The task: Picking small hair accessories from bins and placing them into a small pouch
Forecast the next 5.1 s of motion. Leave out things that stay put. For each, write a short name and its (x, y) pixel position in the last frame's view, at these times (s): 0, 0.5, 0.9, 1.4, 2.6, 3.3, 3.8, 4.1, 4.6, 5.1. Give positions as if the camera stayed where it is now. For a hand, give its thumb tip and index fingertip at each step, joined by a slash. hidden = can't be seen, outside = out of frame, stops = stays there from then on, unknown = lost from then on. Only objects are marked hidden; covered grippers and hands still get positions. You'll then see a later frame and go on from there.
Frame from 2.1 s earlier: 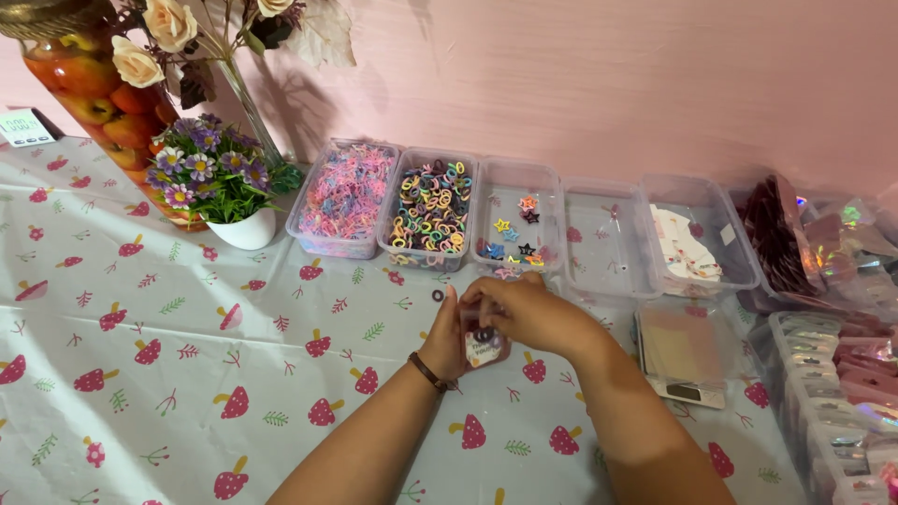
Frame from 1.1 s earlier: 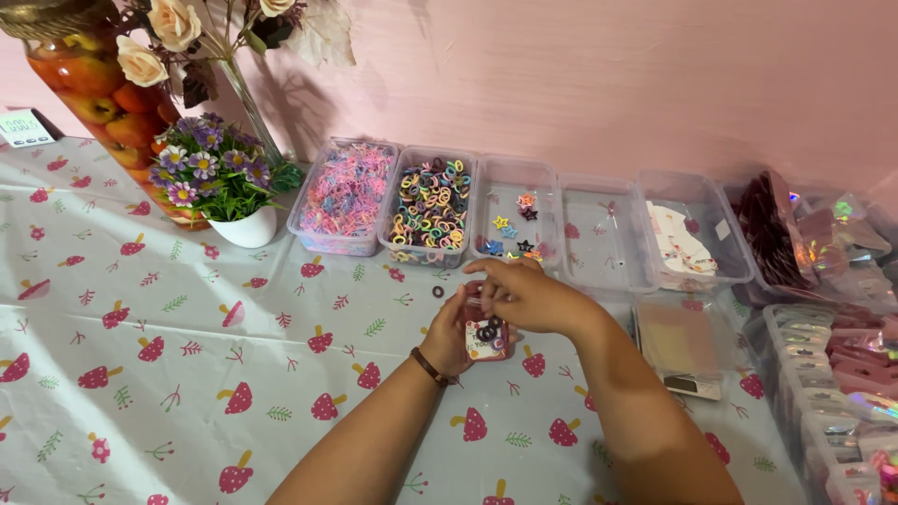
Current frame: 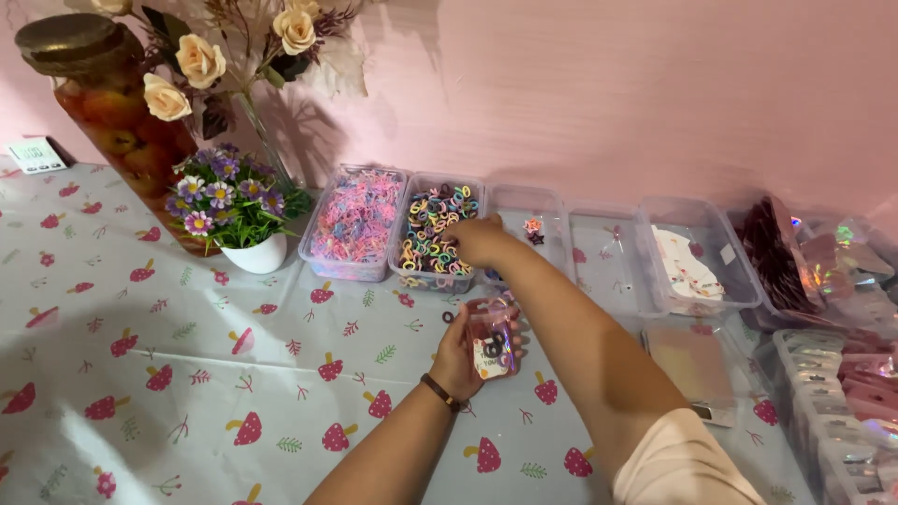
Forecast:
peach and pink hair ties: hidden hidden (443, 236) (459, 243) (492, 324) (489, 327) (495, 331) stops
left hand: (465, 302)/(516, 309) (466, 304)/(513, 316) (457, 302)/(507, 305) (452, 301)/(505, 300) (471, 307)/(507, 318) (466, 305)/(493, 316) (470, 308)/(492, 324) (472, 317)/(501, 325) (471, 315)/(505, 315) (468, 309)/(508, 320)
right hand: (459, 247)/(444, 241) (452, 253)/(439, 255) (444, 243)/(435, 234) (455, 251)/(451, 235) (499, 324)/(485, 327) (494, 327)/(480, 333) (502, 330)/(484, 337) (506, 321)/(486, 327) (505, 328)/(490, 341) (509, 308)/(495, 319)

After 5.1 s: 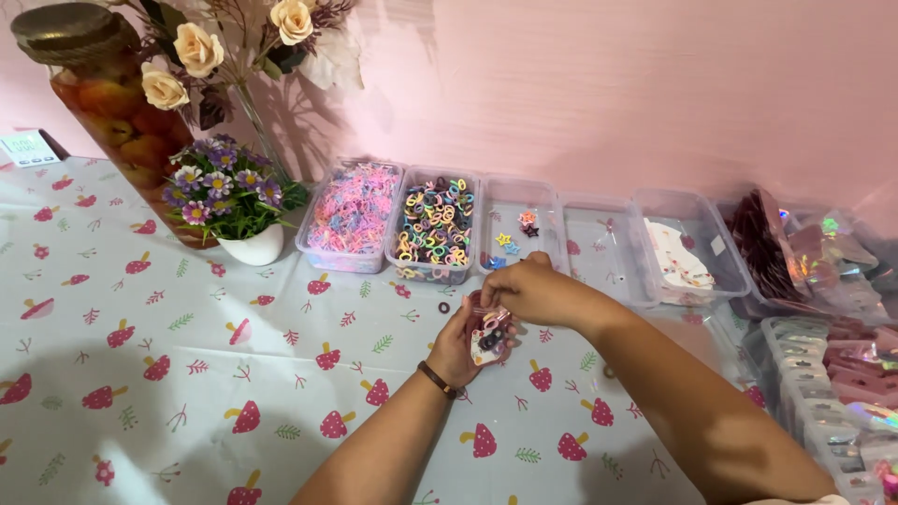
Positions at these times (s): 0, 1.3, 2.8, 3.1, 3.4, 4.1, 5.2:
left hand: (466, 300)/(506, 310) (470, 294)/(504, 302) (454, 290)/(495, 287) (459, 301)/(502, 296) (460, 297)/(510, 297) stops
right hand: (507, 297)/(493, 308) (499, 333)/(498, 321) (489, 322)/(486, 310) (478, 311)/(481, 311) (475, 266)/(467, 265) (447, 252)/(435, 238) (444, 223)/(437, 210)

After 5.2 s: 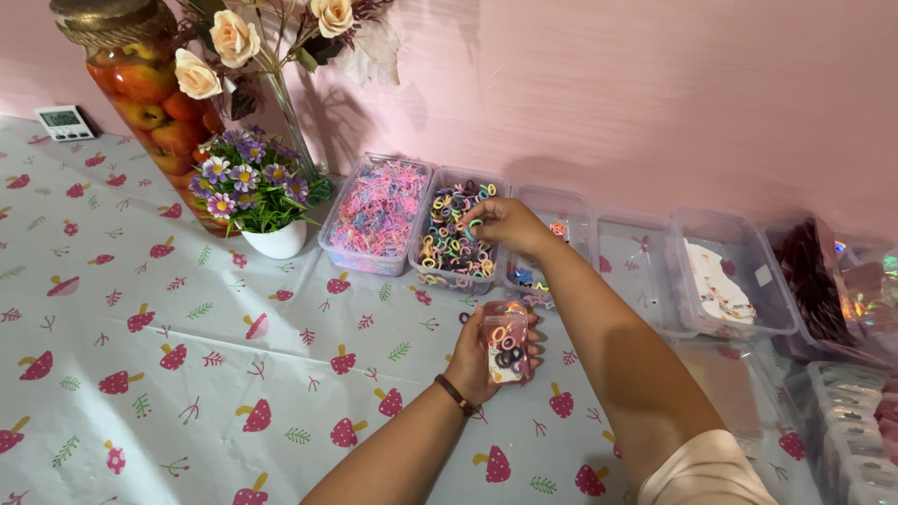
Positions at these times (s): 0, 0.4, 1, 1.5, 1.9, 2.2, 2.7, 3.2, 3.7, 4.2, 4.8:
blue and dark hair ties: hidden hidden hidden (470, 238) (483, 255) (516, 293) (523, 327) (520, 353) (515, 361) (510, 341) (503, 340)
left hand: (484, 305)/(537, 318) (485, 305)/(538, 317) (483, 306)/(535, 318) (484, 305)/(537, 318) (476, 305)/(531, 313) (480, 307)/(531, 315) (499, 317)/(532, 339) (495, 321)/(529, 336) (494, 321)/(531, 330) (488, 311)/(526, 318) (482, 307)/(525, 315)
right hand: (470, 232)/(463, 217) (469, 246)/(460, 243) (467, 265)/(461, 260) (465, 252)/(460, 246) (484, 264)/(474, 256) (515, 302)/(507, 290) (525, 339)/(521, 342) (534, 352)/(523, 352) (532, 355)/(515, 356) (530, 310)/(502, 308) (450, 247)/(437, 245)

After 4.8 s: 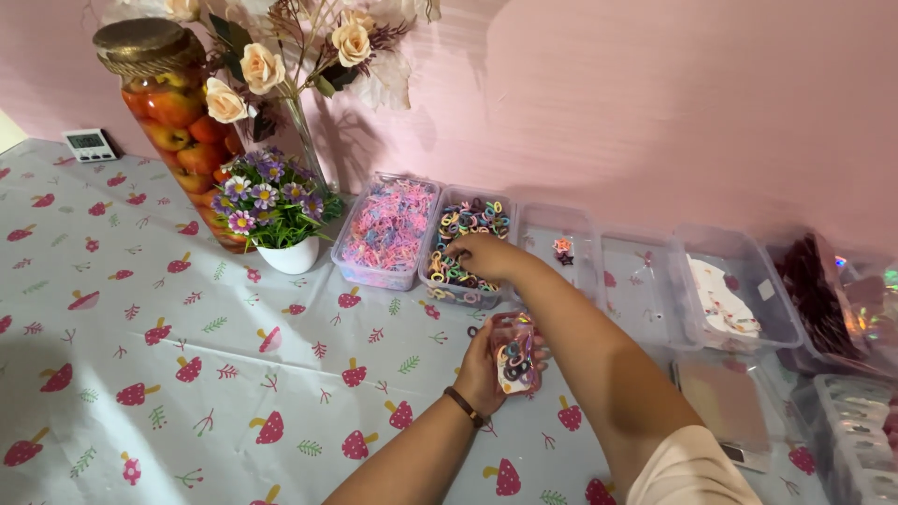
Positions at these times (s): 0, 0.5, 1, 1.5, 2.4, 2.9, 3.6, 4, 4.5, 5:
pink clear-front pouch with thank-you card: (515, 355) (511, 353) (515, 355) (525, 369) (524, 368) (524, 367) (528, 366) (540, 377) (563, 382) (584, 402)
blue and dark hair ties: (514, 349) (508, 347) (512, 351) (524, 365) (525, 370) (523, 369) (527, 372) hidden hidden hidden
green hair tie: hidden (457, 261) (505, 265) (536, 349) (526, 361) (522, 361) (526, 363) hidden hidden hidden
left hand: (493, 317)/(535, 325) (490, 317)/(533, 324) (493, 316)/(538, 323) (510, 333)/(547, 338) (514, 335)/(547, 339) (508, 333)/(546, 337) (505, 323)/(544, 341) (522, 329)/(549, 338) (557, 352)/(554, 349) (590, 376)/(579, 376)
right hand: (461, 260)/(448, 257) (463, 259)/(457, 257) (511, 271)/(502, 272) (549, 350)/(532, 352) (552, 350)/(531, 354) (540, 356)/(531, 360) (541, 355)/(540, 347) (540, 369)/(541, 352) (570, 370)/(571, 358) (610, 396)/(610, 385)

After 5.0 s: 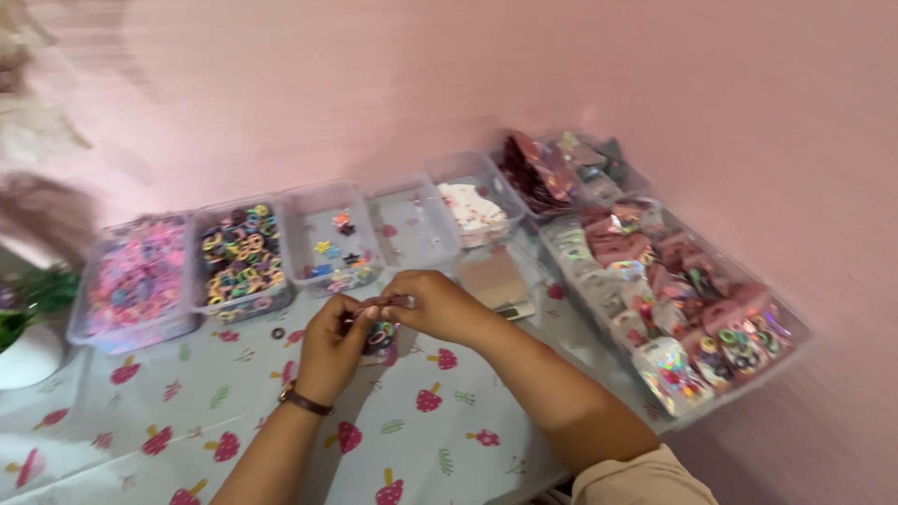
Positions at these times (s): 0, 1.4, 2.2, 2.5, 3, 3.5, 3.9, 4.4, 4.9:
pink clear-front pouch with thank-you card: (377, 334) (681, 283) stops
pink holographic pouch: hidden hidden hidden hidden (572, 152) (452, 136) (353, 242) (374, 290) (383, 310)
left hand: (374, 311)/(366, 316) (315, 309)/(322, 318) (310, 305)/(318, 316) (308, 305)/(317, 313) (317, 309)/(323, 315) (386, 315)/(381, 303) (322, 232)/(365, 217) (364, 245)/(403, 237) (378, 281)/(407, 275)
right hand: (387, 317)/(384, 309) (695, 260)/(667, 259) (586, 183)/(574, 182) (541, 196)/(545, 194) (562, 176)/(563, 159) (467, 154)/(472, 150) (367, 268)/(361, 264) (380, 272)/(374, 257) (395, 279)/(393, 285)

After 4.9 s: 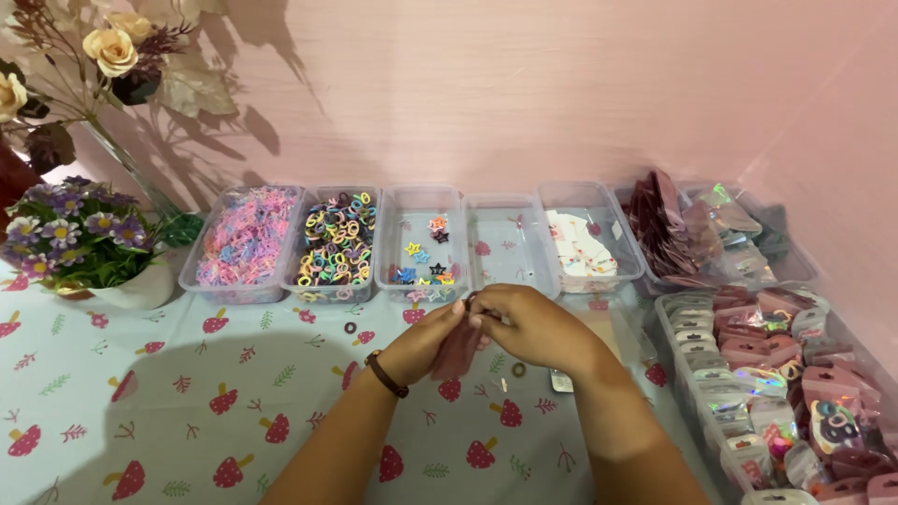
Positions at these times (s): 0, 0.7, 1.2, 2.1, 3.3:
pink holographic pouch: (457, 345) (448, 325) (440, 316) stops
small white printed card: hidden hidden hidden (576, 221) (498, 240)
left hand: (459, 309)/(490, 309) (426, 291)/(470, 301) (410, 278)/(473, 297) (415, 279)/(467, 282) (424, 281)/(465, 289)
right hand: (480, 322)/(476, 328) (585, 228)/(579, 224) (563, 265)/(569, 244) (583, 233)/(579, 227) (519, 242)/(507, 225)

